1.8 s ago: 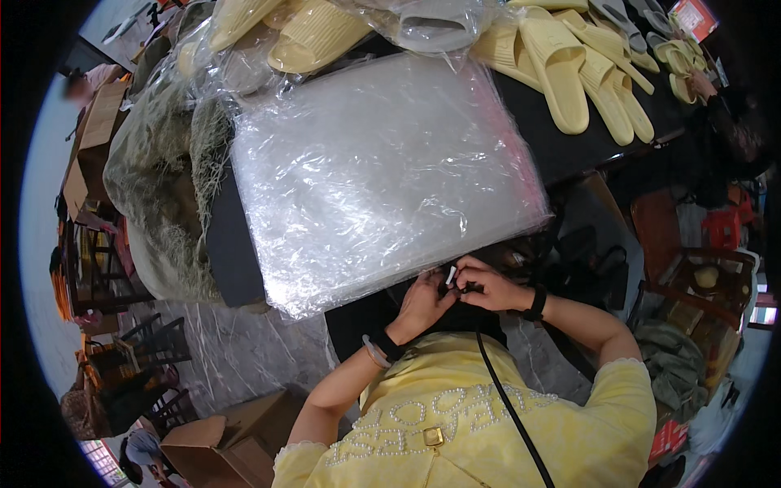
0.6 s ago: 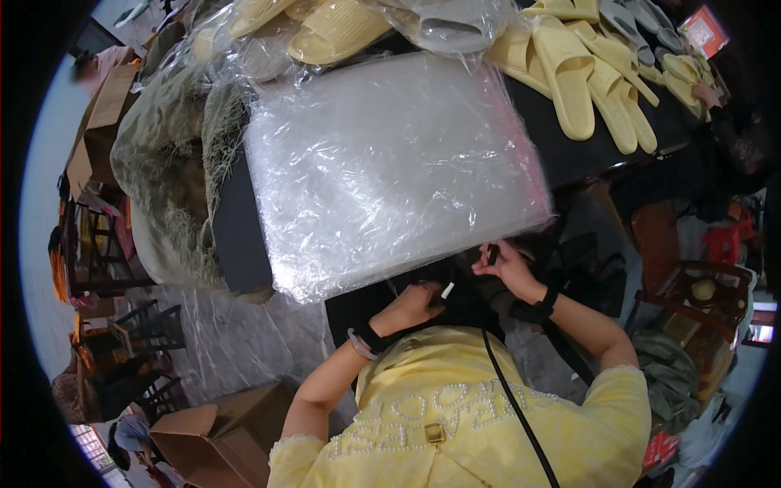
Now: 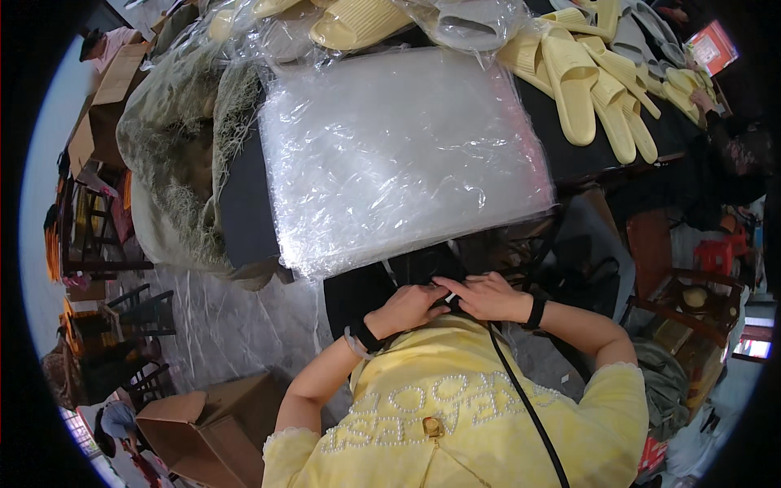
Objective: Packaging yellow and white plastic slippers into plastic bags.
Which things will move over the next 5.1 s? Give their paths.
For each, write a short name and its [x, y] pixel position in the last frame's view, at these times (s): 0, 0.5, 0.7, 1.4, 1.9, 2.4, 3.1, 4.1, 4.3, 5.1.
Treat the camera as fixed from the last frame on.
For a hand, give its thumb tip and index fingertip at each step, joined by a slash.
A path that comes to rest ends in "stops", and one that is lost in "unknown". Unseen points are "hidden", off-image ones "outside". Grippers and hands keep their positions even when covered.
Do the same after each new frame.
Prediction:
black cable: [449, 301] [449, 297] [452, 291] [472, 294] [494, 272] [484, 284] [517, 304] [585, 218] [576, 260] [520, 102]
left hand: [448, 312]/[444, 295] [444, 319]/[432, 280] [428, 325]/[419, 273] [451, 304]/[455, 292] [457, 258]/[462, 265] [455, 302]/[456, 300] [502, 378]/[510, 368] [513, 177]/[515, 164] [549, 222]/[546, 209] [433, 155]/[481, 143]
right hand: [462, 304]/[441, 277] [481, 290]/[471, 278] [488, 286]/[481, 275] [498, 292]/[490, 277] [541, 266]/[534, 255] [525, 267]/[513, 254] [583, 291]/[566, 282] [629, 331]/[609, 325] [572, 354]/[548, 345] [528, 314]/[507, 299]

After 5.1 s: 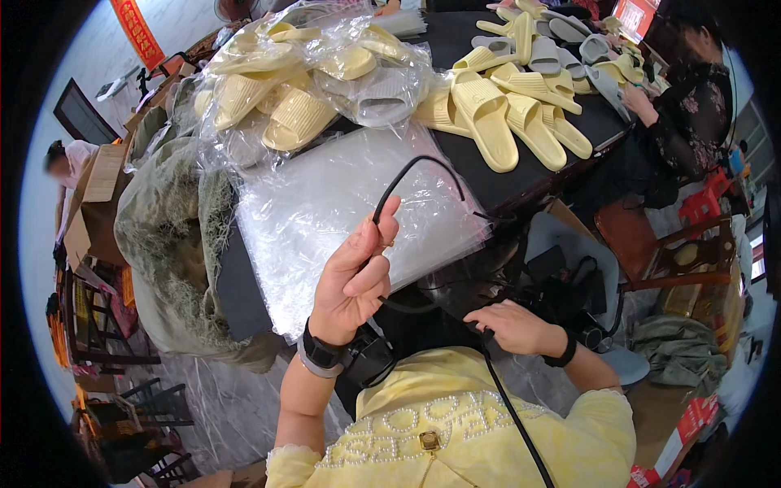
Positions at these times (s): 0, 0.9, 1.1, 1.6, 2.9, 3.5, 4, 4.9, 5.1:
black cable: [425, 159] [487, 251] [446, 250] [410, 236] [445, 161] [423, 194] [442, 267] [459, 294] [460, 296]
left hand: [356, 223]/[392, 204] [421, 307]/[430, 301] [375, 332]/[393, 307] [366, 317]/[372, 263] [410, 299]/[403, 277] [421, 287]/[421, 275] [466, 301]/[478, 291] [438, 293]/[450, 307] [432, 286]/[448, 298]
right hand: [497, 329]/[472, 322] [572, 228]/[557, 219] [544, 240]/[525, 216] [471, 287]/[452, 252] [464, 315]/[444, 305] [488, 314]/[474, 308] [475, 335]/[457, 318] [481, 289]/[465, 269] [485, 277]/[472, 277]

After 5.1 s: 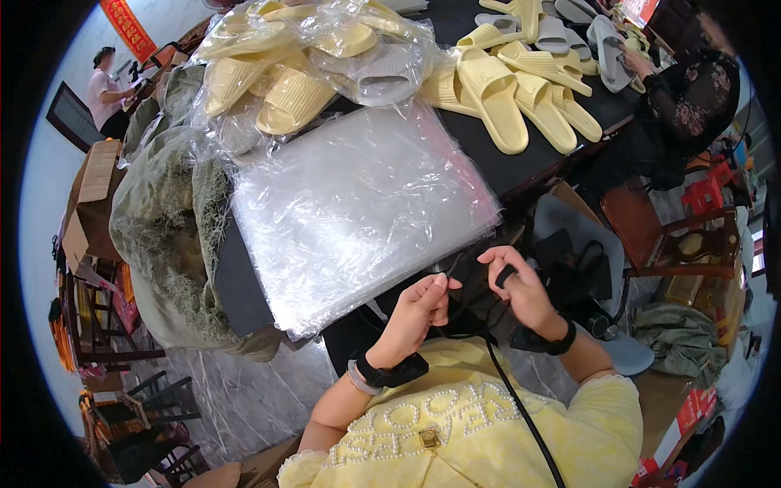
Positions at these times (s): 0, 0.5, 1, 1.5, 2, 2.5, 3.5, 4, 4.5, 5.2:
black cable: [470, 287] [460, 283] [456, 278] [459, 282] [455, 285] [455, 293] [452, 308] [459, 299] [449, 300] [443, 298]
left hand: [440, 276]/[457, 289] [463, 293]/[463, 292] [450, 294]/[456, 289] [456, 300]/[453, 279] [448, 294]/[445, 283] [446, 294]/[445, 284] [444, 290]/[443, 287] [458, 305]/[456, 296] [463, 305]/[446, 297] [451, 300]/[439, 292]
right hand: [496, 267]/[482, 266] [469, 294]/[469, 284] [479, 293]/[474, 294] [467, 292]/[461, 296] [477, 292]/[461, 295] [471, 303]/[468, 299] [472, 321]/[465, 319] [455, 283]/[450, 270] [453, 283]/[452, 279] [462, 302]/[433, 276]

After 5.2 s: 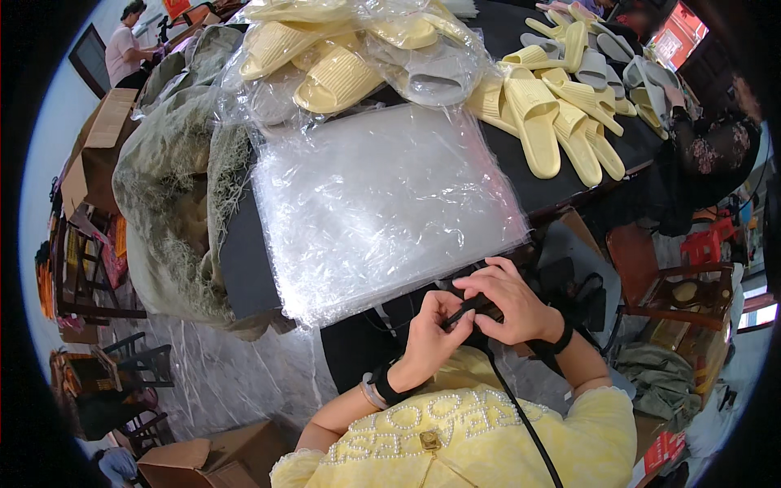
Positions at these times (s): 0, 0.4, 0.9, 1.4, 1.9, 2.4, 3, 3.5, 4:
black cable: [464, 310] [469, 300] [469, 295] [494, 318] [522, 296] [522, 296] hidden hidden hidden
pair of yellow slippers: [417, 27] [417, 27] [417, 27] [417, 27] [417, 27] [417, 27] [417, 27] [418, 34] [528, 9]
clear plastic bag: [420, 27] [420, 27] [420, 27] [420, 27] [420, 27] [420, 27] [420, 27] [418, 28] [534, 17]
left hand: [469, 312]/[457, 302] [456, 297]/[461, 291] [459, 297]/[462, 291] [476, 325]/[483, 284] [374, 331]/[380, 312] [326, 351]/[334, 331] [249, 313]/[250, 275] [326, 76]/[338, 48] [355, 129]/[360, 96]
right hand: [481, 316]/[460, 286] [475, 316]/[466, 275] [466, 309]/[468, 302] [517, 290]/[507, 297] [608, 297]/[600, 296] [763, 255]/[756, 214] outside [448, 57]/[451, 31] [565, 29]/[566, 34]

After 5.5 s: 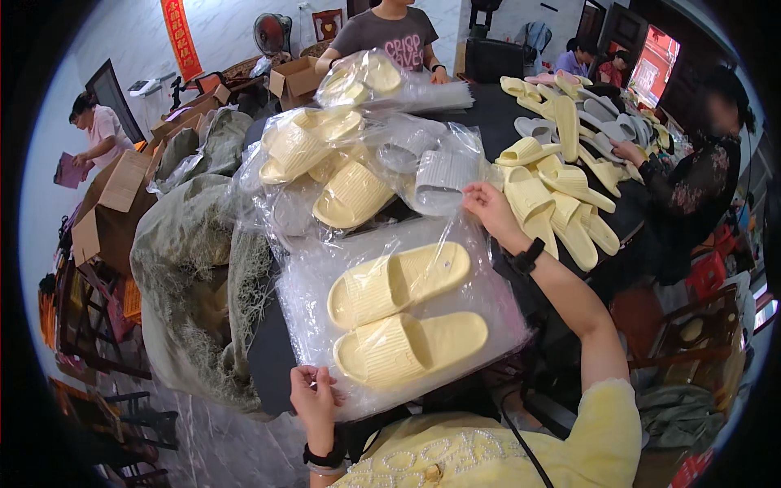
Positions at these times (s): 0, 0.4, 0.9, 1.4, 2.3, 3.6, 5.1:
pair of yellow slippers: [405, 315] [402, 315] [405, 313] [405, 313] [394, 317] [410, 324] [459, 318]
clear plastic bag: [403, 311] [402, 313] [404, 309] [404, 309] [396, 314] [391, 293] [377, 293]
pile of loose yellow slippers: [556, 210] [556, 210] [556, 210] [566, 191] [569, 197] stops
left hand: [323, 368]/[318, 375] [353, 373]/[322, 345] [371, 361]/[335, 335] [367, 367]/[331, 343] [374, 362]/[336, 337] [383, 372]/[343, 345] [370, 370]/[330, 342]
right hand: [465, 204]/[461, 192] [488, 237]/[487, 245] [504, 261]/[501, 249] [524, 202]/[528, 191] [403, 317]/[387, 305] [419, 321]/[413, 313] [474, 307]/[462, 298]

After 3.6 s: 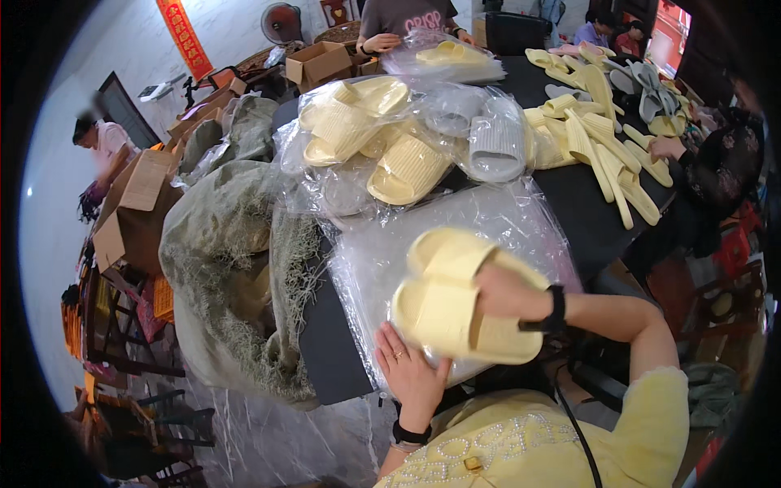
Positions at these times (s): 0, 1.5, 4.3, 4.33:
pair of yellow slippers: [470, 299] [525, 288] [620, 189] [620, 189]
clear plastic bag: [445, 268] [445, 269] [468, 293] [468, 293]
left hand: [444, 352]/[400, 327] [428, 351]/[386, 325] [534, 371]/[534, 365] [538, 372]/[537, 367]
right hand: [477, 296]/[470, 288] [531, 278]/[518, 269] [717, 205]/[717, 204] [716, 211]/[716, 210]

